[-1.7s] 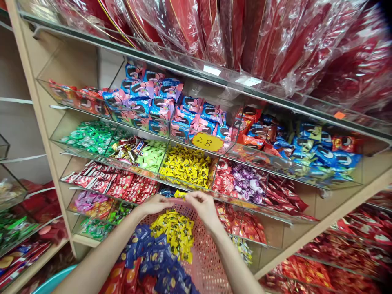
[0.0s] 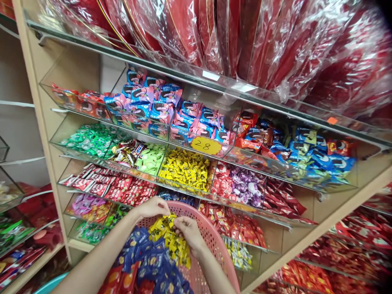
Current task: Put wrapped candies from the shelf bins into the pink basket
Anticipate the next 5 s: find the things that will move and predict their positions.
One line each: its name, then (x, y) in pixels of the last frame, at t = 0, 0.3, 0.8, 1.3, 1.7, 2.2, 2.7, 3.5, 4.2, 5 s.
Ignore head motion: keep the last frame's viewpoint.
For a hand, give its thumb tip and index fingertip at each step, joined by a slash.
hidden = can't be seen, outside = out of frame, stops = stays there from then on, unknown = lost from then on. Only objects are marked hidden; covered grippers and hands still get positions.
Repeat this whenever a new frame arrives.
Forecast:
pink perforated basket: (168, 263) (166, 268) (160, 280) (166, 263) (167, 263) (167, 266) (162, 273) (161, 281) (158, 287) (157, 292)
yellow wrapped candy: hidden hidden hidden hidden hidden hidden (178, 207) (171, 217) (172, 219) (180, 213)
left hand: (170, 214)/(170, 215) (171, 212)/(170, 213) (174, 208)/(174, 211) (173, 207)/(170, 213) (174, 207)/(166, 214) (173, 207)/(167, 214) (173, 201)/(173, 211) (172, 212)/(171, 213) (171, 214)/(172, 215) (173, 208)/(173, 211)
right hand: (175, 219)/(174, 224) (174, 220)/(173, 223) (176, 224)/(178, 230) (177, 218)/(181, 227) (200, 174)/(202, 175) (199, 176)/(198, 175) (180, 214)/(180, 219) (170, 223)/(173, 229) (171, 223)/(173, 229) (185, 212)/(186, 214)

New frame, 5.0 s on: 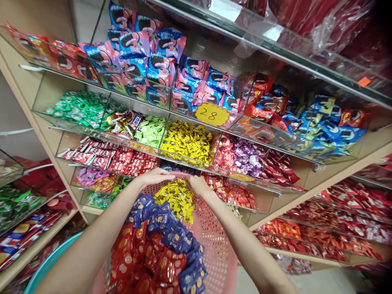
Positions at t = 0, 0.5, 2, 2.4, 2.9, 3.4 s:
pink perforated basket: (165, 241) (167, 235) (167, 237) (168, 231) stops
yellow wrapped candy: hidden (197, 152) (175, 183) (176, 183) (182, 181) (167, 184)
left hand: (175, 178)/(175, 180) (175, 177)/(174, 182) (173, 180)/(172, 181) (174, 180)/(173, 181) (176, 175)/(176, 177) (172, 166)/(174, 176)
right hand: (186, 182)/(187, 184) (194, 156)/(192, 154) (177, 186)/(178, 185) (179, 185)/(180, 188) (186, 181)/(188, 185) (171, 186)/(171, 191)

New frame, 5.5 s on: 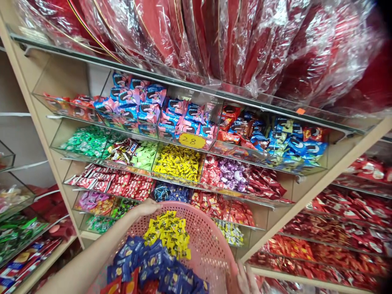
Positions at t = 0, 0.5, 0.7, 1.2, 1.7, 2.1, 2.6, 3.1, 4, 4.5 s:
pink perforated basket: hidden (157, 257) (154, 249) (157, 235) (154, 237) (152, 244) (149, 249) stops
yellow wrapped candy: hidden hidden hidden hidden hidden (166, 179) (158, 201) stops

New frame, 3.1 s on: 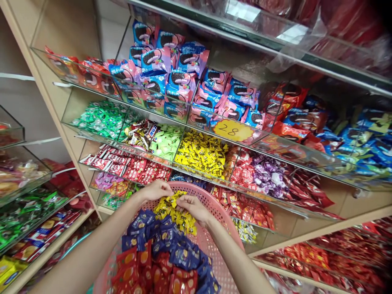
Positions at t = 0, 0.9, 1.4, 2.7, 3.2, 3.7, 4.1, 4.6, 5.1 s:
pink perforated basket: (168, 250) (169, 251) (168, 251) (176, 245) (176, 249) (172, 255) stops
left hand: (175, 194)/(172, 197) (175, 192)/(173, 195) (177, 181)/(176, 188) (173, 178)/(173, 187) (175, 178)/(175, 188) (179, 190)/(175, 195) (178, 190)/(175, 194) (176, 195)/(174, 197) (177, 195)/(178, 194)
right hand: (178, 202)/(176, 205) (180, 196)/(177, 201) (180, 192)/(181, 194) (198, 161)/(197, 161) (207, 162)/(206, 165) (183, 198)/(183, 199) (180, 201)/(182, 204) (182, 201)/(184, 204) (185, 200)/(189, 203)

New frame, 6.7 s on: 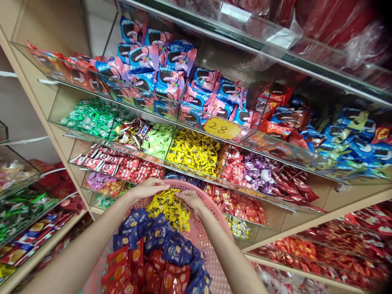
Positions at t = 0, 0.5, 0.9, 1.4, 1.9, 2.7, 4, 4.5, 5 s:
yellow wrapped candy: hidden hidden (180, 157) (170, 191) (171, 194) (169, 195) (167, 195) (168, 196) (183, 186)
left hand: (170, 187)/(169, 191) (169, 187)/(167, 192) (168, 187)/(166, 191) (167, 185)/(165, 192) (167, 194)/(168, 194) (166, 191)/(163, 194) (167, 194)/(164, 196) (165, 197)/(163, 199) (169, 189)/(169, 193)
right hand: (176, 192)/(178, 199) (182, 162)/(181, 158) (180, 160)/(180, 157) (176, 189)/(177, 189) (172, 198)/(172, 197) (171, 199)/(170, 202) (167, 203)/(167, 206) (168, 208)/(169, 210) (187, 193)/(186, 196)

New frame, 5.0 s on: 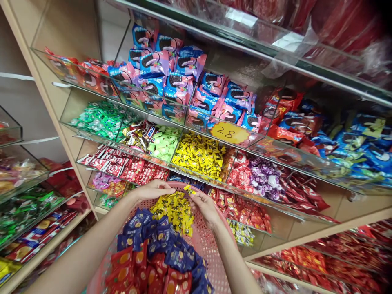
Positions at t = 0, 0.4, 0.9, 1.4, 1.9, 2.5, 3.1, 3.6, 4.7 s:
pink perforated basket: (164, 250) (163, 250) (164, 247) (168, 247) (168, 239) (167, 245) (165, 248) (168, 240) (166, 246)
yellow wrapped candy: hidden hidden hidden hidden hidden (186, 172) (174, 194) (173, 194) hidden
right hand: (192, 196)/(191, 200) (191, 201)/(193, 207) (186, 194)/(186, 200) (191, 193)/(196, 204) (199, 152)/(195, 151) (193, 170)/(192, 170) (178, 193)/(179, 192) stops

